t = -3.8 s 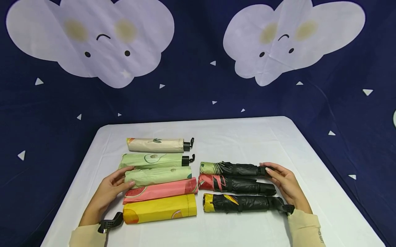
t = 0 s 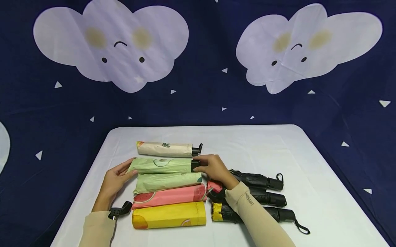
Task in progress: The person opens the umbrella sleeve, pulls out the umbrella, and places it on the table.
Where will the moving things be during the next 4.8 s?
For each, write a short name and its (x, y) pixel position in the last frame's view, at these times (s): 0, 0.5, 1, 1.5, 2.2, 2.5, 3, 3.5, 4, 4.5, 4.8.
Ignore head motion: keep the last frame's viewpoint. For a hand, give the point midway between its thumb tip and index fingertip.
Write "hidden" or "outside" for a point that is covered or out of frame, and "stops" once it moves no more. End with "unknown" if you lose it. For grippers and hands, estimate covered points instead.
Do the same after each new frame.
light green avocado-print umbrella sleeve: (161, 165) (161, 161) (166, 153) (176, 155) (188, 161) (190, 162) (188, 161) (183, 161) (178, 160) (171, 160) (168, 160)
black and green folded umbrella: (195, 165) (197, 160) (209, 152) (220, 152) (234, 160) (236, 162) (237, 161) (236, 159) stops
left hand: (136, 164) (134, 159) (134, 153) (146, 154) (158, 162) (160, 162) (158, 161) (153, 161) (148, 159) (143, 158) (141, 157)
right hand: (194, 165) (197, 160) (208, 148) (217, 150) (231, 161) (233, 164) (238, 161) (243, 158) (249, 157) (257, 156) (261, 155)

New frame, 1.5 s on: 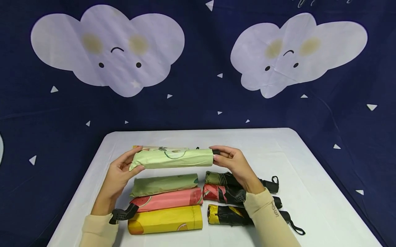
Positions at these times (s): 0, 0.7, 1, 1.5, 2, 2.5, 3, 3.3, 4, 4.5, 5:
light green avocado-print umbrella sleeve: (173, 158) (184, 164) (186, 165) (184, 164) (179, 164) (174, 163) (167, 164) (165, 163) (160, 163) (158, 166) (158, 168)
black and green folded umbrella: (216, 154) (232, 162) (237, 165) (238, 164) (237, 162) (238, 163) (239, 160) (238, 158) (241, 157) (246, 160) (250, 160)
left hand: (142, 157) (154, 165) (157, 165) (154, 164) (149, 164) (144, 162) (139, 162) (137, 161) (133, 162) stops
right hand: (213, 153) (227, 164) (229, 166) (233, 163) (238, 160) (244, 159) (252, 159) (256, 158) (264, 159) (271, 160) (275, 162)

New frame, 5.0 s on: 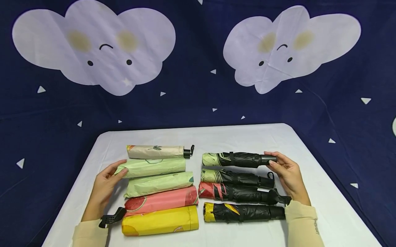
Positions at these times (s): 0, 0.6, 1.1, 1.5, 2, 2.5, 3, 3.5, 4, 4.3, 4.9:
light green avocado-print umbrella sleeve: (152, 167) (156, 168) (160, 169) stops
black and green folded umbrella: (238, 160) (232, 163) (232, 167) (235, 171) stops
cream leaf-print umbrella sleeve: (155, 152) (155, 152) (155, 152) (155, 152) (155, 152) (155, 152) (155, 153) (156, 153) (155, 153) (155, 149) (166, 144)
black and pink folded umbrella: (187, 153) (187, 153) (187, 153) (187, 153) (187, 153) (187, 153) (187, 153) (188, 154) (188, 153) (188, 150) (208, 143)
left hand: (126, 165) (132, 167) (137, 168) (132, 168) (114, 160) (123, 150) (128, 150) (129, 153) (129, 151) (128, 146) (138, 141)
right hand: (270, 158) (265, 163) (263, 166) (268, 166) (260, 156) (197, 146) (187, 152) (187, 155) (187, 154) (188, 150) (207, 142)

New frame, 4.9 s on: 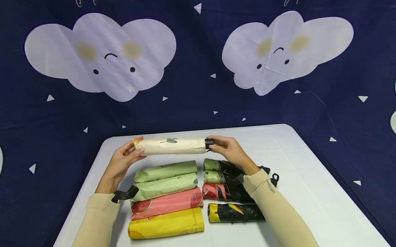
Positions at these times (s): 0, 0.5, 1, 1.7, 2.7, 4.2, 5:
cream leaf-print umbrella sleeve: (170, 145) (187, 155) (186, 158) (186, 160) (183, 158) (172, 155) (165, 153)
black and pink folded umbrella: (210, 143) (228, 149) (227, 153) (226, 154) (226, 151) (225, 147) (226, 146)
left hand: (143, 144) (160, 155) (159, 158) (159, 159) (158, 158) (145, 154) (136, 152)
right hand: (209, 143) (225, 149) (224, 153) (223, 154) (226, 149) (239, 143) (248, 140)

